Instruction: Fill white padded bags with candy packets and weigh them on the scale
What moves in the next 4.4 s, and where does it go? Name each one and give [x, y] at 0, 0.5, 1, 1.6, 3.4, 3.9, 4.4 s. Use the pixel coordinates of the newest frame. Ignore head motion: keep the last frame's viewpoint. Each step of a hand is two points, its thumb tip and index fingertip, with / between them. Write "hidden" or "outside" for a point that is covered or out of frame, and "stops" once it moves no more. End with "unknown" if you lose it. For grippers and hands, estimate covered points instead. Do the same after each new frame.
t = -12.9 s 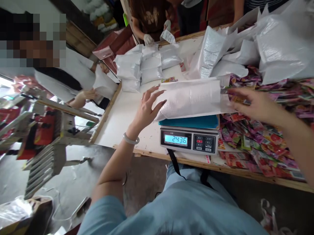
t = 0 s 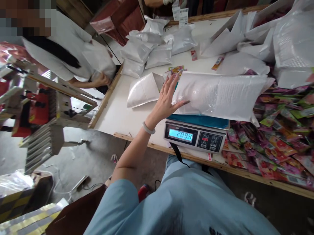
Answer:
white padded bag: [218, 97] [227, 97] [218, 91] [222, 89] [133, 82] [141, 90] [141, 90]
white padded bag: hidden hidden outside outside hidden [213, 81] [204, 85]
left hand: [187, 104]/[181, 74] [206, 114]/[202, 79] [207, 118]/[211, 88] [196, 114]/[186, 83] [140, 92]/[133, 83] [187, 83]/[185, 68] [162, 87]/[158, 73]

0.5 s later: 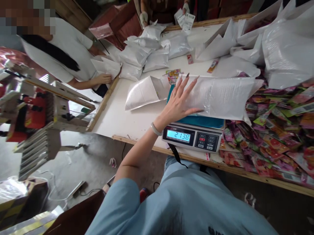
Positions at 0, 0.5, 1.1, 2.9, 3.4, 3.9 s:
white padded bag: [218, 98] [211, 92] [215, 90] [131, 85] [138, 93] [138, 93]
white padded bag: hidden outside outside hidden [207, 83] [198, 87]
left hand: [202, 114]/[196, 81] [203, 119]/[205, 89] [192, 114]/[181, 85] [139, 95]/[131, 86] [183, 85]/[180, 72] [159, 89]/[155, 76]

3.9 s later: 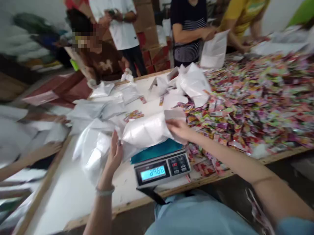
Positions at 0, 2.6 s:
left hand: [119, 142]/[115, 131] [144, 139]/[137, 123]

